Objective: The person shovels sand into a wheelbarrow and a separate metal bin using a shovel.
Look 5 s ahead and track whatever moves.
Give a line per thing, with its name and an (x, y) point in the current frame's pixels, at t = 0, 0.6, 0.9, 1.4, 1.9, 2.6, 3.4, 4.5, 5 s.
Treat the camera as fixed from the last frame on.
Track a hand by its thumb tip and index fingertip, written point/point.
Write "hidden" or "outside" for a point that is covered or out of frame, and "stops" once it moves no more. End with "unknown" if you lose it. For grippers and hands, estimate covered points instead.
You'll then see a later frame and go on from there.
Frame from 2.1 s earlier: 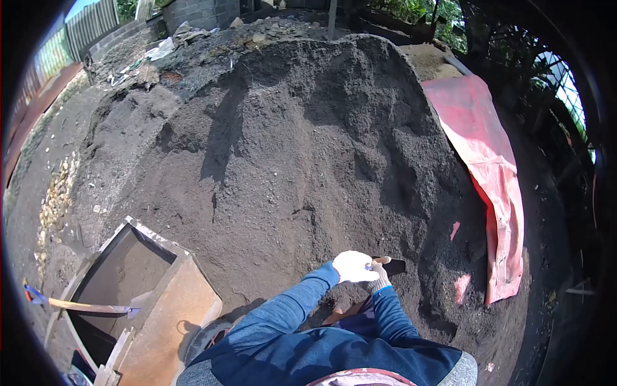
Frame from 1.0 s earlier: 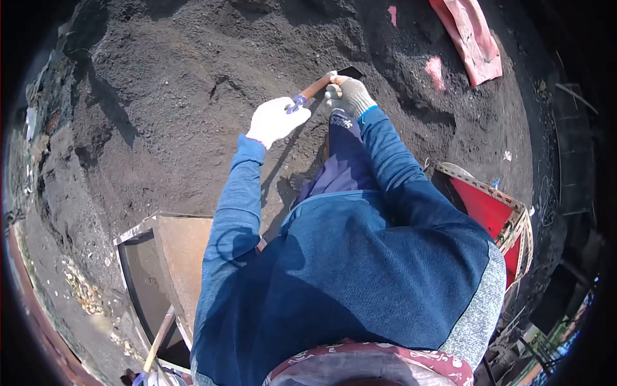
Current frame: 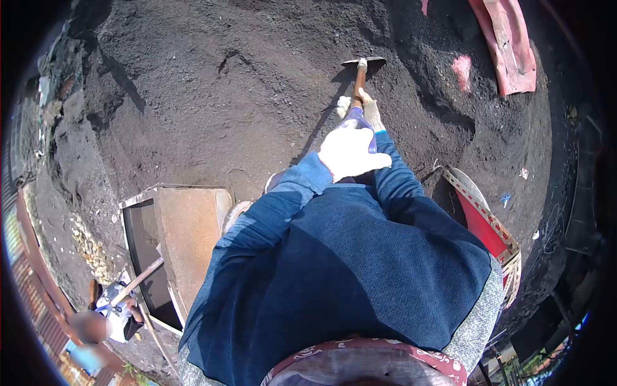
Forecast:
shovel with wooden shaft, blue D-grip and silver blade: (360, 85) (281, 133) (272, 146) (266, 109) (299, 132) (277, 173) (324, 151) (272, 212) (306, 163)
left hand: (384, 158)/(365, 145) (203, 202)/(216, 206) (218, 248)/(227, 247) (205, 157)/(215, 162) (206, 150)/(211, 157) (202, 251)/(214, 256) (226, 180)/(233, 189) (232, 275)/(242, 279) (246, 208)/(253, 213)
right hand: (361, 90)/(348, 100) (309, 92)/(308, 98) (267, 155)/(266, 157) (268, 107)/(267, 109) (313, 120)/(311, 123) (268, 180)/(270, 180) (322, 147)/(320, 148) (270, 203)/(271, 204) (314, 145)/(315, 148)

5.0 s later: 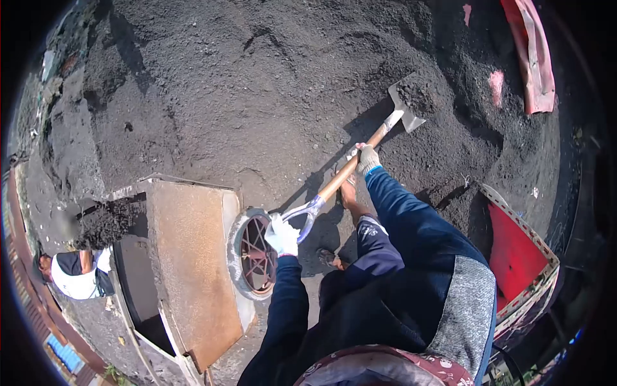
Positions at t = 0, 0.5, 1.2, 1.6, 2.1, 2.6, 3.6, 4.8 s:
shovel with wooden shaft, blue D-grip and silver blade: (353, 164) (383, 248) (301, 195) (335, 218) (340, 253) (361, 189) (351, 260) (407, 252)
left hand: (272, 216)/(282, 223) (288, 288)/(293, 287) (252, 263)/(261, 265) (253, 265)/(261, 269) (274, 321)/(285, 328) (301, 243)/(311, 248) (273, 321)/(282, 323) (282, 293)/(287, 290)
right hand: (357, 145)/(359, 148) (394, 215)/(394, 221) (297, 192)/(295, 194) (334, 200)/(334, 202) (329, 256)/(329, 257) (355, 179)/(354, 181) (337, 261)/(338, 262) (393, 251)/(394, 253)

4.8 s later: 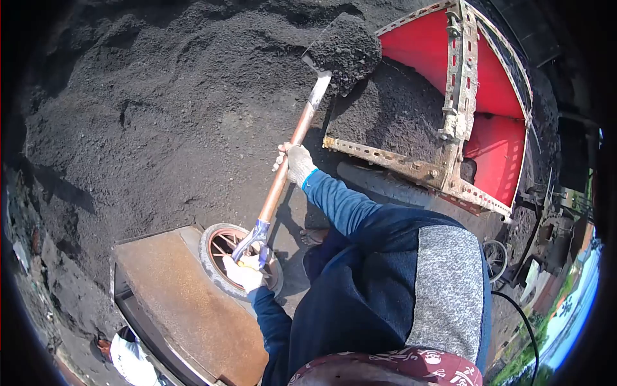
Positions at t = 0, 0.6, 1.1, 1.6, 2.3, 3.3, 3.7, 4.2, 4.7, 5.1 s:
shovel with wooden shaft, blue D-grip and silver blade: (299, 137) (273, 190) (284, 151) (298, 147) (277, 233) (172, 243) (153, 209) (184, 212) (262, 212) (262, 236)
left hand: (229, 260)/(235, 256) (267, 304)/(276, 300) (241, 217)/(252, 217) (263, 246)/(277, 249) (243, 329)/(241, 326) (224, 328)/(234, 325) (187, 262)/(190, 253) (237, 277)/(242, 268) (245, 312)/(255, 312) (237, 334)/(241, 330)
right hand: (284, 146)/(286, 148) (266, 200)/(266, 203) (282, 155)/(281, 157) (293, 162)/(292, 163) (277, 170)/(284, 179) (188, 239)/(192, 236) (156, 204)/(162, 204) (183, 205)/(188, 204) (263, 196)/(264, 199) (260, 194)/(264, 195)

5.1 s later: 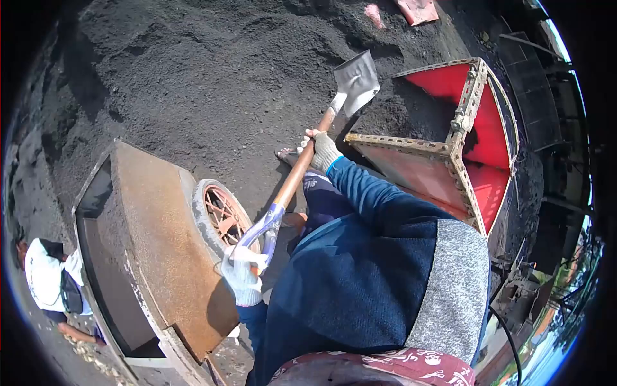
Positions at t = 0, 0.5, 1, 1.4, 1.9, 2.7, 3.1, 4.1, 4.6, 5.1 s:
shovel with wooden shaft, blue D-grip and silver blade: (308, 154) (191, 152) (186, 117) (226, 147) (349, 148) (216, 182) (178, 141) (309, 154) (256, 170) (210, 143)
left hand: (241, 248)/(245, 248) (208, 234)/(221, 239) (207, 178)/(217, 170) (233, 232)/(244, 229) (243, 194)/(248, 198) (249, 285)/(263, 284) (190, 198)/(200, 186) (208, 216)/(212, 215) (273, 281)/(284, 274) (202, 204)/(216, 203)
right hand: (307, 133)/(309, 136) (195, 160)/(199, 164) (186, 119)/(187, 124) (226, 148)/(226, 152) (342, 135)/(342, 138) (220, 189)/(223, 192) (177, 141)/(181, 146) (308, 138)/(310, 142) (254, 185)/(256, 184) (210, 145)/(213, 151)

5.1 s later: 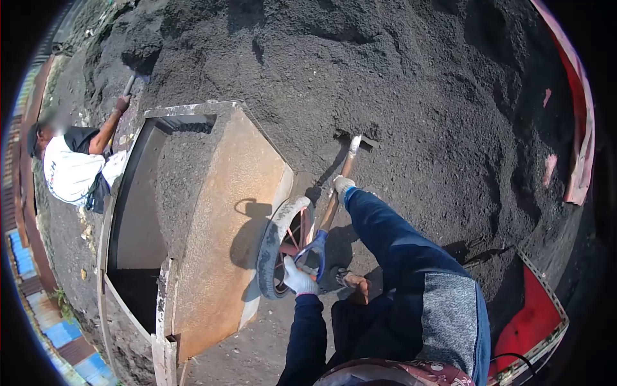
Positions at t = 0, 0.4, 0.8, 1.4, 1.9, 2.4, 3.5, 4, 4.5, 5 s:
shovel with wooden shaft, blue D-grip and silver blade: (339, 188) (381, 236) (458, 344) (383, 286) (326, 199) (373, 242) (338, 223) (373, 253) (420, 325) (328, 311)
left hand: (285, 260)/(299, 270) (285, 298)/(294, 307) (362, 359)/(357, 352) (283, 345)/(296, 346) (277, 285)/(293, 289) (267, 296)/(277, 300) (295, 304)/(308, 308) (290, 310)/(300, 315) (302, 339)/(304, 334) (274, 375)/(284, 383)
right hand: (335, 178)/(333, 184) (371, 227)/(369, 228) (466, 319)/(462, 321) (372, 272)/(372, 276) (325, 198)/(323, 203) (363, 232)/(361, 235) (333, 224)/(332, 229) (368, 248)/(366, 247) (415, 318)/(415, 318) (320, 308)/(319, 308)

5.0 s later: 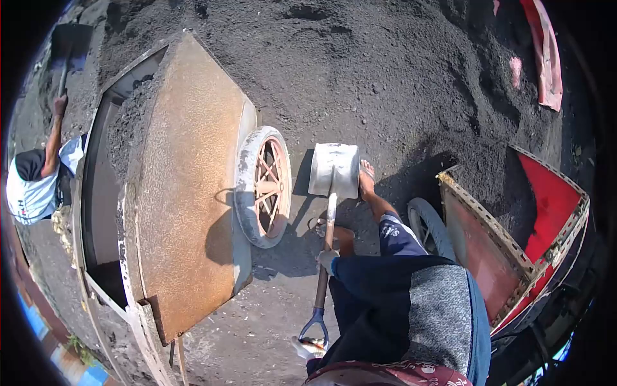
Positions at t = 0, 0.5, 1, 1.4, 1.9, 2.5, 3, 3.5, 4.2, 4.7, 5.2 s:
shovel with wooden shaft, blue D-grip and silver blade: (328, 241) (337, 131) (407, 201) (338, 227) (316, 147) (452, 210) (456, 203) (460, 169) (334, 156) (390, 103) (396, 160)
left hand: (290, 338)/(305, 344) (294, 198)/(307, 203) (288, 239)/(286, 233) (315, 323)/(329, 323) (290, 229)/(302, 222) (268, 234)/(276, 234) (254, 268)/(260, 248) (298, 283)/(318, 288) (282, 238)/(298, 246) (294, 154)/(299, 158) (304, 224)/(312, 233)
right hand: (318, 242)/(318, 243) (332, 124)/(330, 129) (417, 174)/(417, 185) (333, 236)/(333, 233) (313, 139)/(312, 143) (438, 202)/(435, 204) (452, 219)/(443, 212) (441, 152)/(435, 154) (330, 153)/(328, 155) (378, 101)/(378, 103) (381, 163)/(378, 166)

